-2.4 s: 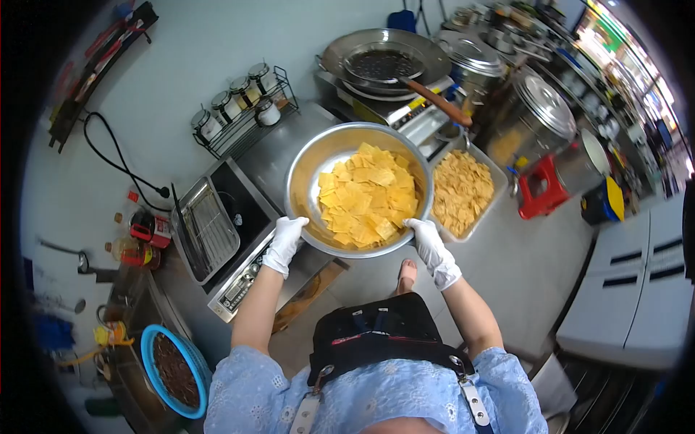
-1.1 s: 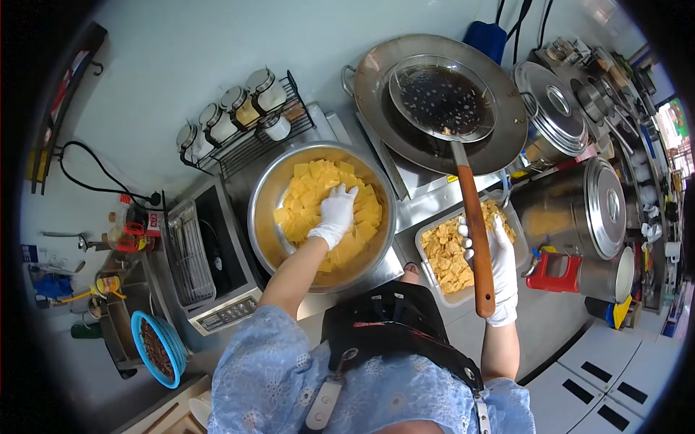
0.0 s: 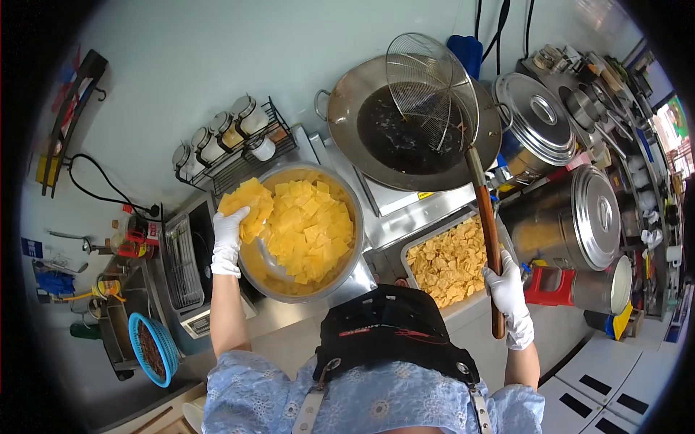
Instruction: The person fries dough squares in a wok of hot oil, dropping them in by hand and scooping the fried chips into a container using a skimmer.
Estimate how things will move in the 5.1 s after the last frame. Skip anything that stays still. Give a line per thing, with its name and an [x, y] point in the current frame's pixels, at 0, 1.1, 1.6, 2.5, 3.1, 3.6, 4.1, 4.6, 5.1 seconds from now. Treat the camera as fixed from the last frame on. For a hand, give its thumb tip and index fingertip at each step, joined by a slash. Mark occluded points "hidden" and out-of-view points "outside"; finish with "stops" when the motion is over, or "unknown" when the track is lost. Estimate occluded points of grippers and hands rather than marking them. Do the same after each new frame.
wire skimmer with wooden handle: [474, 161] [519, 173] [450, 177] [434, 179] [479, 123] [490, 141] [448, 179] [406, 168] [483, 161]
handful of yellow dough squares: [248, 207] [395, 106] [404, 127] [404, 127] [404, 127] [401, 137] [391, 132] [380, 123] [443, 106]
handful of yellow dough squares: hidden hidden [292, 151] [271, 247] [271, 244] [276, 240] [273, 242] [270, 251] [272, 243]
left hand: [247, 207]/[243, 198] [388, 82]/[383, 78] [298, 146]/[300, 134] [275, 250]/[273, 242] [279, 246]/[276, 238] [288, 243]/[285, 235] [281, 247]/[279, 239] [274, 251]/[273, 243] [280, 245]/[278, 236]
right hand: [486, 269]/[492, 252] [505, 286]/[507, 275] [476, 267]/[467, 259] [469, 253]/[463, 248] [513, 234]/[519, 209] [520, 249]/[528, 224] [447, 264]/[451, 263] [440, 242]/[428, 240] [509, 262]/[510, 252]

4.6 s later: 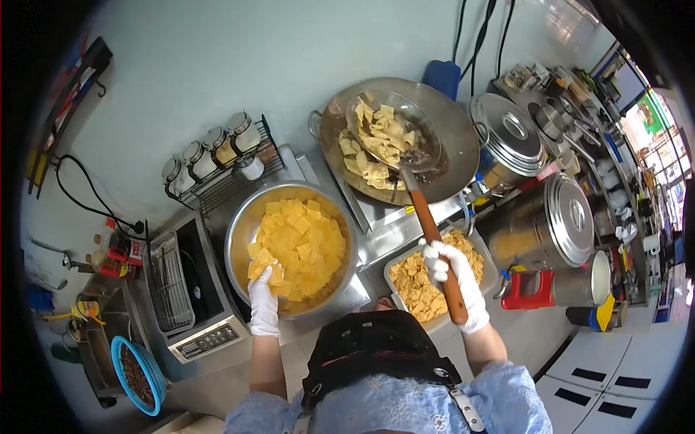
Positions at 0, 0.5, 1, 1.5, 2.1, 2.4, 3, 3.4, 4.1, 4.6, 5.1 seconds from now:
wire skimmer with wooden handle: [409, 179] [480, 170] [389, 188] [413, 171] [441, 184] [462, 177] [464, 196] [472, 192] [479, 166] [515, 200] [543, 215]
handful of yellow dough squares: [379, 141] [439, 126] [362, 154] [384, 122] [419, 109] [428, 116] [437, 123] [443, 116] [440, 101] [477, 126] [499, 128]
handful of yellow dough squares: [266, 268] [268, 260] [261, 258] [262, 255] [265, 255] [269, 256] [275, 263] [286, 284] [274, 267] [279, 263] [291, 265]
left hand: [270, 268]/[268, 260] [276, 261]/[273, 253] [269, 260]/[267, 251] [268, 256]/[266, 248] [272, 256]/[271, 249] [274, 257]/[273, 249] [285, 265]/[283, 257] [290, 280]/[286, 272] [283, 267]/[281, 260] [280, 259]/[281, 252] [294, 261]/[294, 252]
right hand: [439, 245]/[427, 245] [501, 256]/[501, 248] [394, 247]/[393, 252] [446, 235]/[435, 235] [451, 279]/[449, 278] [468, 271]/[462, 268] [477, 284]/[469, 284] [487, 279]/[480, 279] [500, 276]/[493, 269] [504, 295]/[501, 292] [522, 305]/[516, 303]

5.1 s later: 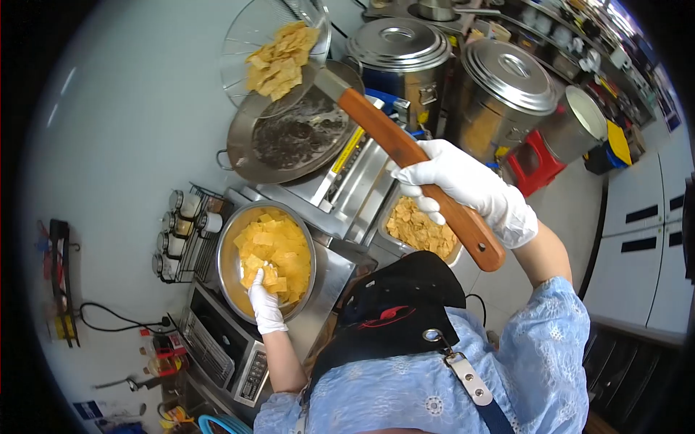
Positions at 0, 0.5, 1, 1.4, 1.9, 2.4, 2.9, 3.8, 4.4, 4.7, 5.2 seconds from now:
wire skimmer with wooden handle: [331, 84] [333, 118] [322, 131] [314, 122] [305, 139] [296, 125] [308, 124] [314, 128] [335, 133] [355, 141] [481, 208]
handful of yellow dough squares: [280, 60] [270, 100] [244, 92] [232, 80] [227, 114] [223, 110] [227, 88] [237, 98] [263, 101] [284, 102] [454, 150]
handful of yellow dough squares: [262, 273] [259, 285] [255, 281] [254, 280] [247, 279] [252, 272] [257, 265] [247, 274] [251, 269] [254, 266] [258, 267]
left hand: [260, 269]/[259, 263] [265, 282]/[262, 277] [263, 279]/[260, 274] [260, 277]/[258, 273] [256, 278]/[251, 275] [301, 269]/[268, 256] [270, 270]/[264, 260] [241, 280]/[237, 271] [246, 275]/[242, 266] [248, 273]/[245, 263] [252, 272]/[249, 262]
right hand: [401, 177]/[402, 180] [384, 180]/[383, 184] [370, 195]/[367, 199] [365, 196]/[363, 200] [359, 206]/[356, 209] [362, 206]/[359, 207] [364, 213]/[362, 216] [370, 210]/[365, 214] [385, 210]/[380, 214] [414, 225]/[407, 228] [485, 290]/[488, 286]

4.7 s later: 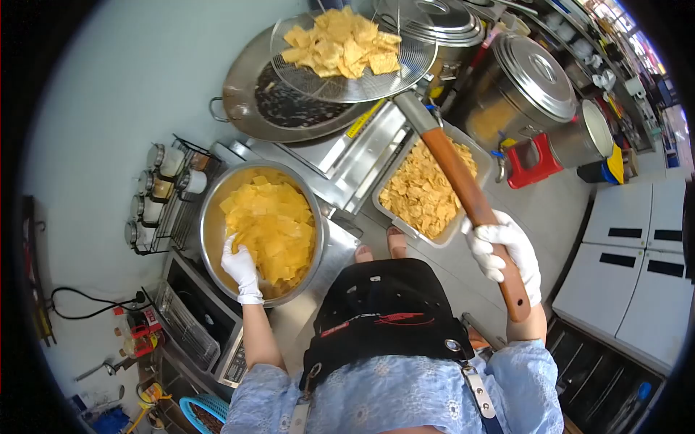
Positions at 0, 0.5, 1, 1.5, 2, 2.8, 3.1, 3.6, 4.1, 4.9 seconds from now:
wire skimmer with wooden handle: [416, 113] [509, 206] [471, 216] [516, 205] [357, 96] [330, 107] stops
handful of yellow dough squares: [342, 44] [489, 141] hidden hidden hidden hidden hidden hidden hidden hidden
handful of yellow dough squares: [247, 239] [249, 239] [249, 237] [246, 240] [246, 232] [252, 233] [261, 231] [243, 237] [244, 240] [248, 234]
right hand: [485, 229]/[470, 228] [500, 287]/[502, 283] [475, 276]/[478, 273] [518, 296]/[513, 294] [414, 176]/[404, 181] [400, 96]/[404, 101] [389, 91]/[391, 97] [394, 104]/[394, 112] [393, 93]/[397, 93] [396, 92]/[398, 95]

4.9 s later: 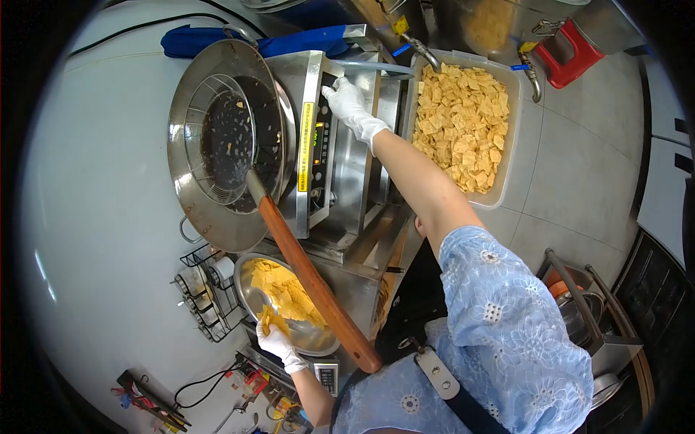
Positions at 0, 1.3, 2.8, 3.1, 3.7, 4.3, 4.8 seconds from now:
wire skimmer with wooden handle: [256, 187] [256, 187] [194, 209] [238, 224] [226, 226] [179, 186] [217, 148]
handful of yellow dough squares: [273, 321] [277, 322] [229, 151] [229, 151] [229, 151] [229, 151] [230, 169]
left hand: [271, 325]/[264, 316] [277, 328]/[268, 318] [189, 261]/[176, 257] [242, 322]/[231, 316] [274, 339]/[270, 334] [276, 339]/[272, 333] [285, 339]/[281, 333]
right hand: [324, 89]/[333, 87] [323, 98]/[331, 85] [248, 341]/[264, 324] [273, 301]/[277, 303] [255, 295]/[263, 296] [252, 293]/[257, 265] [293, 216]/[290, 189]

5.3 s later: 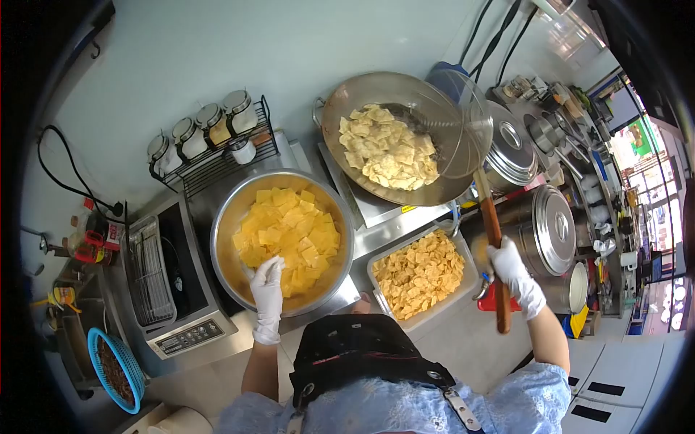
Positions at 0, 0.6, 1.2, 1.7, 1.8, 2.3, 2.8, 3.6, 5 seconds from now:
wire skimmer with wooden handle: [482, 184] [415, 186] [474, 194] [393, 179] [402, 179] [444, 191] [476, 187] [465, 195] [446, 197]
handful of yellow dough squares: [389, 149] [381, 129] [449, 145] [378, 135] [381, 130] [422, 126] [432, 115] [430, 122] [434, 114]
left hand: [278, 266]/[278, 258] [255, 274]/[256, 267] [266, 274]/[267, 267] [249, 281]/[250, 274] unknown
right hand: [488, 247]/[490, 250] [434, 232]/[426, 236] [480, 250]/[480, 252] [406, 213]/[408, 216] [421, 217]/[422, 222] [443, 247]/[440, 251] [466, 254]/[461, 256] [462, 261]/[455, 263] [461, 272]/[456, 271]

